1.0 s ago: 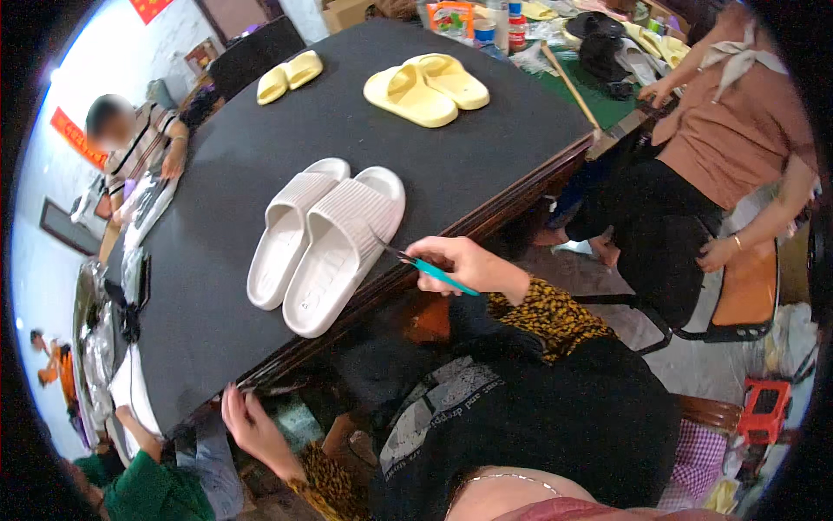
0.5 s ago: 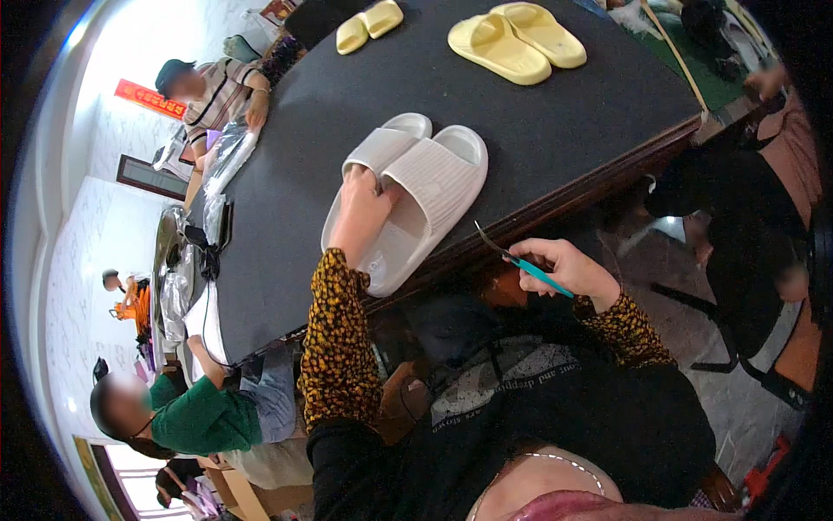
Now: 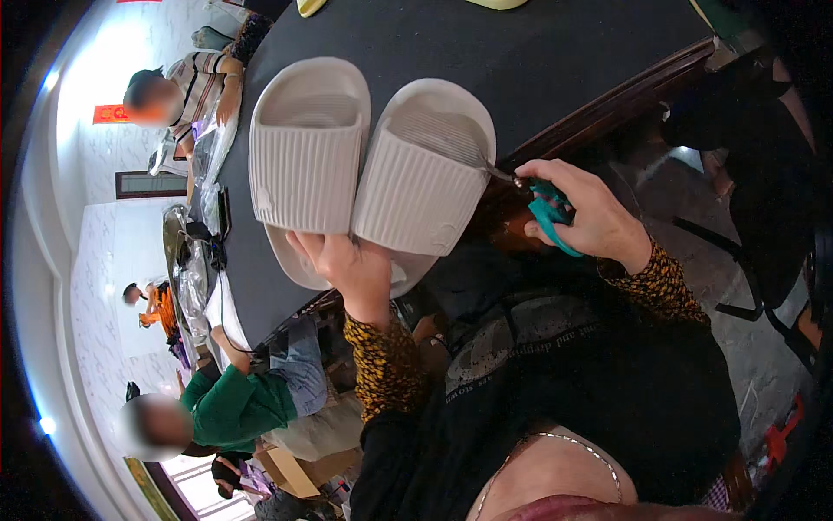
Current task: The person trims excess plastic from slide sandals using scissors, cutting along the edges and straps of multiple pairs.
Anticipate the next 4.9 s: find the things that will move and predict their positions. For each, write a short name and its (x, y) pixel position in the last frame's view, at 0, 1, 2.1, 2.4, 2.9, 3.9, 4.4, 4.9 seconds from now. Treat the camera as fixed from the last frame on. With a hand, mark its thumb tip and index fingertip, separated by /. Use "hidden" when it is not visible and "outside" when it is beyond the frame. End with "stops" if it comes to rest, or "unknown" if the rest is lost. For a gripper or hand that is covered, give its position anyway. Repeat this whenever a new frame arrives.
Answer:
teal-handled scissors: (536, 198) (487, 206) (538, 167) (531, 164) (543, 126) (626, 106) (639, 126) (629, 133)
off-white ribbed slide sandal: (307, 169) (371, 217) (355, 216) (369, 213) (318, 186) (349, 179) (373, 176) (357, 177)
off-white ribbed slide sandal: (422, 182) (455, 253) (453, 232) (464, 235) (460, 212) (489, 144) (504, 110) (486, 136)
left hand: (379, 202)/(340, 177) (416, 258)/(405, 235) (406, 245)/(383, 223) (410, 245)/(398, 220) (358, 217)/(321, 182) (357, 237)/(337, 223) (411, 240)/(410, 230) (445, 213)/(456, 206)
right hand: (532, 226)/(527, 169) (500, 225)/(482, 182) (523, 200)/(525, 146) (516, 199)/(516, 146) (525, 153)/(520, 113) (611, 107)/(608, 80) (627, 110)/(625, 100) (605, 130)/(606, 108)

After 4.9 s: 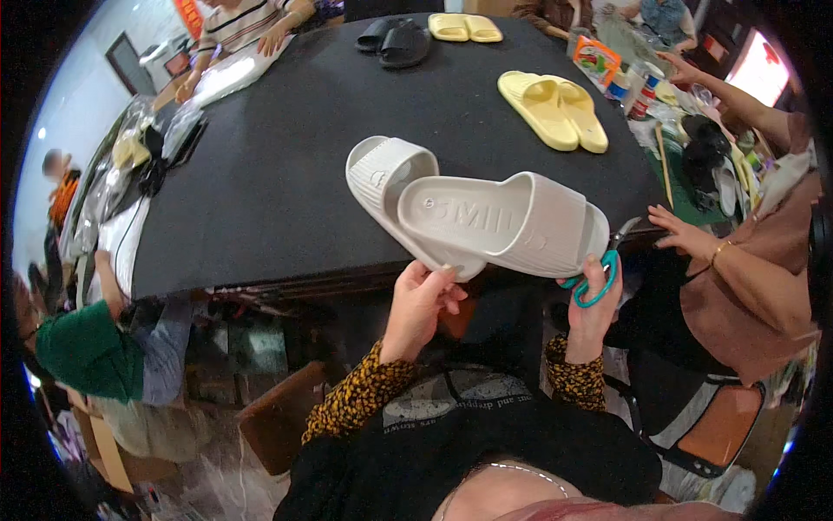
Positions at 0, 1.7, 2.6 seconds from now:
teal-handled scissors: (605, 263) (570, 274) (575, 171)
off-white ribbed slide sandal: (388, 195) (381, 191) (442, 42)
off-white ribbed slide sandal: (505, 225) (489, 249) (493, 56)
left hand: (449, 265)/(453, 266) (444, 296)/(441, 281) (329, 211)/(327, 211)
right hand: (594, 255)/(594, 244) (561, 277)/(545, 248) (570, 163)/(568, 155)

